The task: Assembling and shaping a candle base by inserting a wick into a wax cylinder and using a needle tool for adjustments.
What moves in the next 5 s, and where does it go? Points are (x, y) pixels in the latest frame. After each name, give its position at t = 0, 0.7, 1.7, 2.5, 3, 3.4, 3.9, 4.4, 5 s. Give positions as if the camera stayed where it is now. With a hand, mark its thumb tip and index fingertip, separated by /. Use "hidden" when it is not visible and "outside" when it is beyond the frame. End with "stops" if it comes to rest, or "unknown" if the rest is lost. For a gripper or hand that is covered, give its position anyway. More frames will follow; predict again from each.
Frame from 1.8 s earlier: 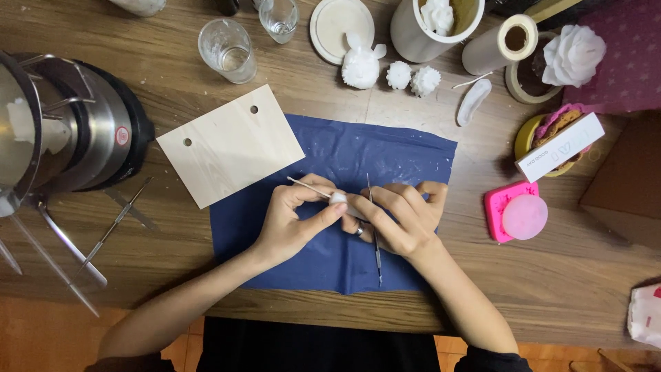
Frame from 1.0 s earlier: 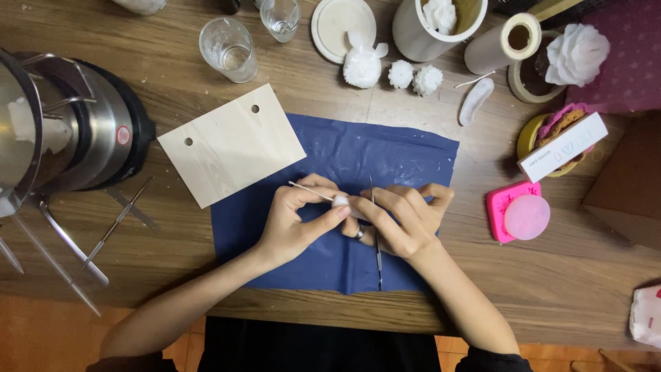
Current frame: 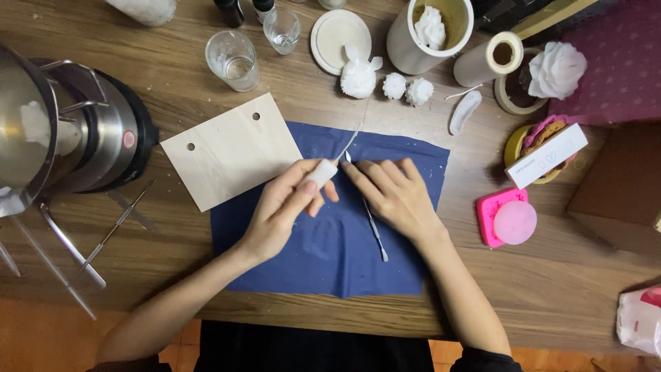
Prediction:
white wax cylinder with wick: (319, 176) (435, 217) (476, 290) (451, 211) (465, 252) (461, 249) (441, 229) (431, 223) (455, 230)
thin metal needle tool: (368, 209) outside stops
left hand: (315, 180)/(333, 169) (451, 236)/(458, 233) (467, 313)/(485, 273) (444, 221)/(459, 190) (458, 253)/(465, 221) (453, 255)/(462, 218) (445, 237)/(455, 197) (440, 230)/(452, 177) (449, 226)/(459, 169)
right hand: (360, 174)/(348, 168) (444, 241)/(472, 203) (504, 315)/(526, 258) (469, 237)/(484, 192) (509, 297)/(503, 233) (494, 289)/(493, 226) (471, 253)/(479, 221) (442, 287)/(484, 216) (450, 265)/(453, 208)

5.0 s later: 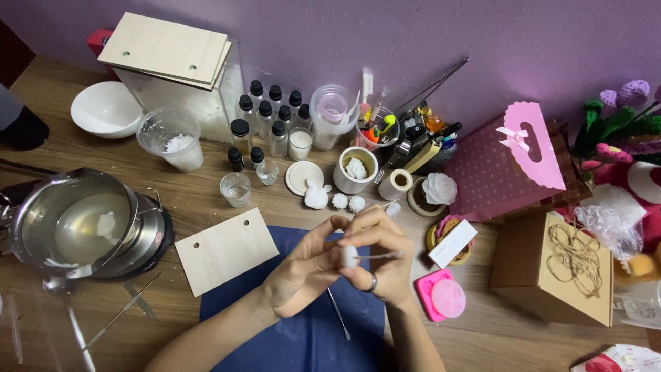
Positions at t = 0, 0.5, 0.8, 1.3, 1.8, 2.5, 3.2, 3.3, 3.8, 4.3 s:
white wax cylinder with wick: (348, 256) (347, 267) (344, 266) (348, 280) (350, 288) (350, 297) (358, 287) (348, 280) (347, 294) (345, 283)
left hand: (343, 253)/(353, 230) (345, 265)/(349, 240) (343, 263)/(342, 239) (340, 278)/(349, 240) (337, 291)/(347, 244) (341, 297)/(349, 250) (348, 294)/(349, 243) (348, 291)/(333, 241) (351, 302)/(346, 286) (353, 296)/(346, 276)
right hand: (342, 269)/(344, 243) (346, 277)/(344, 255) (342, 276)/(339, 256) (343, 293)/(339, 263) (344, 301)/(338, 274) (344, 307)/(339, 282) (353, 298)/(350, 275) (359, 302)/(352, 270) (352, 312)/(358, 287) (351, 300)/(356, 275)

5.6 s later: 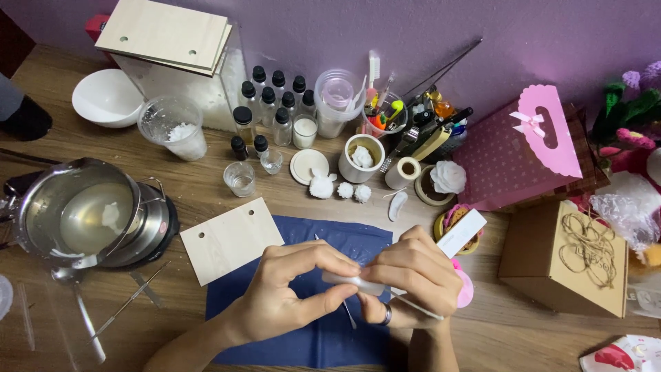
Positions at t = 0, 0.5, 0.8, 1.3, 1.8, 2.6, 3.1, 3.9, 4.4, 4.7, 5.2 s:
white wax cylinder with wick: (352, 282) (345, 284) (350, 280) (358, 300) (345, 285) (349, 291) (346, 283) (344, 265) (357, 266) (359, 272) (332, 270)
left hand: (355, 288)/(356, 273) (352, 281)/(352, 277) (350, 280)/(350, 272) (352, 301)/(354, 286) (347, 296)/(342, 273) (353, 305)/(354, 280) (353, 296)/(355, 271) (350, 283)/(347, 250) (342, 281)/(351, 250) (342, 284)/(349, 258) (326, 260)/(351, 232)
right hand: (356, 294)/(364, 272) (352, 306)/(356, 281) (355, 302)/(362, 268) (363, 316)/(362, 288) (354, 312)/(365, 274) (356, 300)/(366, 279) (358, 297)/(360, 271) (360, 271)/(358, 264) (363, 270)/(369, 256) (362, 286)/(368, 262) (364, 272)/(373, 270)

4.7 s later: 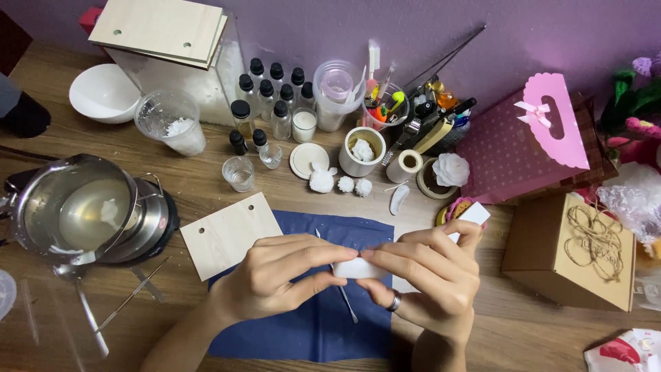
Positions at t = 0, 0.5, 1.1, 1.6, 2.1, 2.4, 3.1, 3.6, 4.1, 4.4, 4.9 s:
white wax cylinder with wick: (359, 268) (332, 266) (347, 258) (343, 259) (349, 258) (350, 262) (334, 255) (337, 275) (334, 274) (338, 269) (335, 247)
left hand: (342, 280)/(349, 254) (325, 256)/(352, 227) (350, 267)/(357, 241) (348, 263)/(355, 240) (350, 269)/(349, 245) (352, 273)/(351, 252) (343, 262)/(347, 242) (342, 282)/(343, 272) (342, 282)/(345, 270) (336, 291)/(345, 263) (337, 256)/(350, 242)
right hand: (362, 282)/(368, 258) (365, 268)/(373, 266) (375, 266)/(369, 249) (364, 265)/(365, 250) (371, 268)/(369, 255) (359, 280)/(362, 254) (367, 275)/(356, 245) (365, 291)/(350, 272) (366, 282)/(359, 273) (361, 295)/(348, 254) (351, 286)/(354, 258)

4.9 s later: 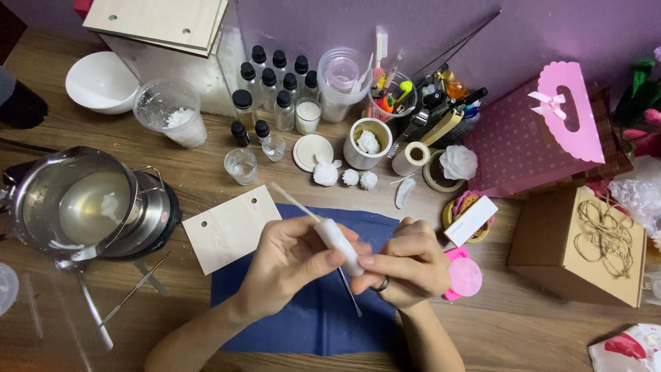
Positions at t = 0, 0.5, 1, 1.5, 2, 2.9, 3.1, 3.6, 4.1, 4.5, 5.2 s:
white wax cylinder with wick: (340, 246) (344, 248) (338, 246) (336, 259) (351, 256) (353, 240) (344, 242) (346, 240) (349, 244) (347, 246) (344, 239)
left hand: (343, 255)/(356, 240) (355, 267)/(361, 248) (353, 267)/(352, 247) (342, 266)/(350, 256) (345, 274)/(360, 229) (352, 252)/(358, 222) (346, 247)/(349, 224) (352, 250)/(355, 230) (357, 252)/(359, 244) (355, 254)/(358, 246) (333, 251)/(342, 226)
right hand: (356, 286)/(360, 257) (359, 286)/(366, 269) (360, 282)/(364, 264) (357, 286)/(376, 252) (376, 259)/(365, 251) (377, 236)/(372, 231) (366, 249)/(360, 229) (368, 234)/(362, 240) (355, 259)/(356, 249) (429, 255)/(387, 238) (350, 252)/(349, 225)

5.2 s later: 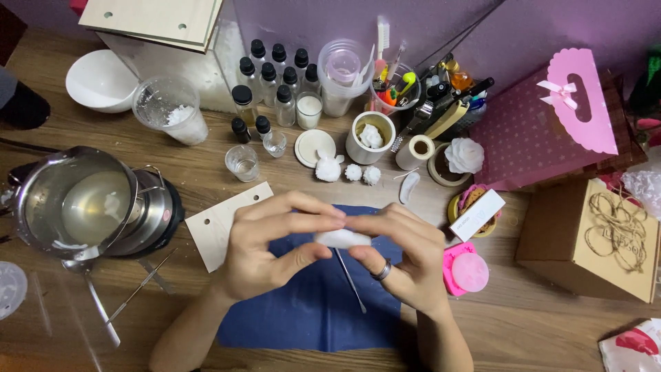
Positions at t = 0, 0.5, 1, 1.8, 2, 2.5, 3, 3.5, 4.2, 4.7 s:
white wax cylinder with wick: (343, 239) (350, 253) (344, 256) (344, 240) (343, 240) (343, 239) (341, 238) (329, 236) (298, 260) hidden
light wooden board with two holes: (219, 222) (219, 222) (219, 222) (219, 222) (219, 222) (219, 222) (219, 222) (219, 222) (230, 236) (277, 270)
left hand: (331, 252)/(340, 225) (334, 256)/(340, 241) (332, 261)/(336, 244) (326, 235)/(332, 221) (328, 241)/(332, 222) (337, 243)/(334, 222) (325, 231)/(319, 227) (301, 219)/(322, 211) (263, 246)/(251, 197) (319, 270)/(301, 231)
right hand: (350, 252)/(348, 224) (377, 255)/(364, 242) (369, 254)/(356, 246) (344, 259)/(350, 226) (340, 262)/(343, 231) (339, 259)/(345, 229) (349, 250)/(346, 235) (338, 237)/(337, 224) (325, 250)/(328, 240) (286, 220)/(281, 203)

